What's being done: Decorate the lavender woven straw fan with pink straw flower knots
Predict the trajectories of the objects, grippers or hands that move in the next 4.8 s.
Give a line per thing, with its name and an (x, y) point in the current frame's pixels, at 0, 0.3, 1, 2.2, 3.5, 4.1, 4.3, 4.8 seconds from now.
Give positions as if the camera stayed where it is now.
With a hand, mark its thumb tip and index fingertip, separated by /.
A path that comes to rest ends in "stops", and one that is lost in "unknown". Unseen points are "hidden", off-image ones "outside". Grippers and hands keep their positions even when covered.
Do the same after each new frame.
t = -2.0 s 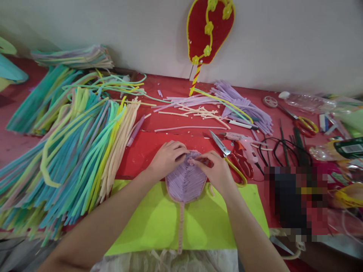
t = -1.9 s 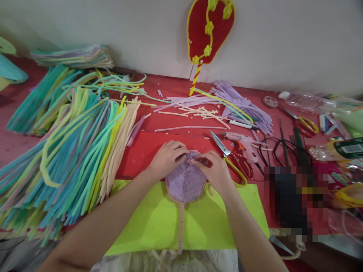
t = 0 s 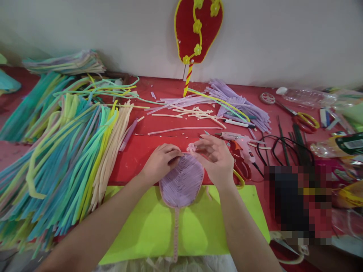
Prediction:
pink flower knot: (192, 149) (190, 149) (195, 149) (193, 151) (182, 154) (180, 150) (183, 152) (182, 155)
left hand: (178, 158)/(184, 156) (178, 158)/(183, 156) (179, 158)/(183, 157) (175, 152)/(178, 149) (176, 154)/(176, 156) (175, 153)/(178, 155) (177, 155)/(181, 156) (180, 157)/(181, 157)
right hand: (194, 153)/(201, 137) (194, 152)/(197, 138) (200, 148)/(201, 144) (197, 150)/(200, 144) (186, 155)/(185, 152) (188, 156)/(180, 153) (192, 151)/(186, 147) (185, 155)/(184, 154)

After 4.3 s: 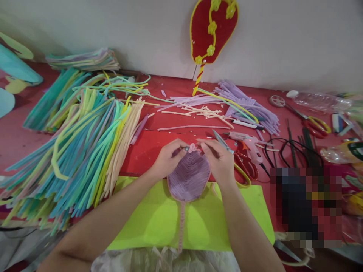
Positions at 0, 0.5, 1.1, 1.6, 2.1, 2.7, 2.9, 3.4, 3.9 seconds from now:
right hand: (202, 146)/(196, 142) (195, 149)/(193, 149) (194, 152)/(190, 150) (196, 155)/(189, 153) (193, 156)/(187, 153) (194, 154)/(186, 151) (193, 154)/(186, 151) (192, 152)/(186, 151) (192, 150)/(190, 150)

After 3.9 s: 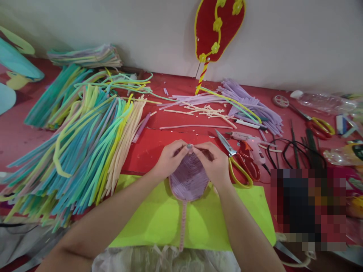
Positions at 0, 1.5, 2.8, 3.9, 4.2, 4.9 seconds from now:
pink flower knot: (191, 148) (201, 149) (196, 153) stops
left hand: (189, 145)/(189, 154) (191, 151)/(194, 150) (192, 150)/(193, 151) (196, 155)/(194, 152) (192, 151)/(193, 152) (192, 152)/(192, 153)
right hand: (195, 150)/(193, 149) (204, 146)/(202, 147) (200, 152)/(199, 154) (202, 153)/(201, 154) (202, 153)/(200, 154) (201, 164)/(193, 153)

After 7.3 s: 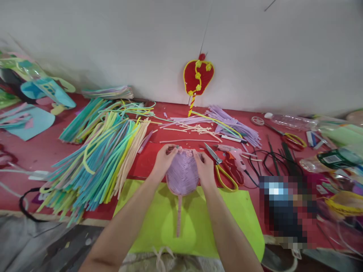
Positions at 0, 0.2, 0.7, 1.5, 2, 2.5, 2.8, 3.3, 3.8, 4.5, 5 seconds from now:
left hand: (178, 149)/(177, 149) (180, 153)/(179, 154) (182, 155)/(181, 156) (183, 155)/(182, 156) (180, 151)/(180, 156) (183, 153)/(182, 154) (183, 153)/(182, 154) (183, 153)/(181, 155) (183, 154)/(181, 155) (184, 157)/(181, 158) (184, 158)/(180, 158)
right hand: (195, 151)/(194, 159) (199, 152)/(195, 159) (194, 156)/(194, 157) (195, 155)/(195, 156) (193, 156)/(193, 155) stops

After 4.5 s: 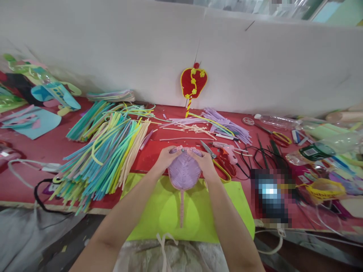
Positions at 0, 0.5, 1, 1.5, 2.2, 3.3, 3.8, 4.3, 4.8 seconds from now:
lavender woven fan: (184, 171) (184, 171) (175, 165) (177, 165) (178, 168) stops
pink flower knot: (189, 151) (190, 151) (179, 148) (181, 149) (181, 152) (183, 154) stops
long pink straw: (187, 138) (187, 138) (185, 138) (190, 141) (198, 147) (192, 147) (167, 161) (161, 172) (170, 171)
left hand: (182, 151)/(179, 153) (183, 152)/(179, 153) (173, 148)/(172, 149) (173, 149)/(172, 151) (170, 144)/(172, 144) (181, 155)/(184, 151) (171, 165)/(179, 161) (179, 168)/(183, 166) (178, 156)/(182, 154)
right hand: (188, 152)/(187, 151) (189, 152)/(188, 153) (193, 141)/(191, 140) unknown

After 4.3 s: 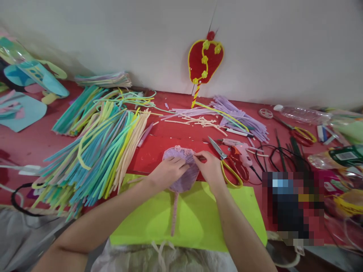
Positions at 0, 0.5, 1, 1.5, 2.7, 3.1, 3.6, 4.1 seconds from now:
long pink straw: (162, 177) (172, 176) (174, 177) (172, 177) (159, 169) (156, 161) (157, 162) (159, 169)
left hand: (182, 171)/(188, 168) (182, 158)/(187, 155) (184, 156)/(185, 156) (184, 157)/(185, 155) (176, 172)/(182, 168) (171, 167)/(178, 165) (168, 168)/(176, 166) (182, 168)/(187, 166)
right hand: (195, 157)/(193, 157) (197, 159)/(191, 158) (199, 162)/(191, 161) (198, 161)/(191, 161) (194, 157)/(188, 151) stops

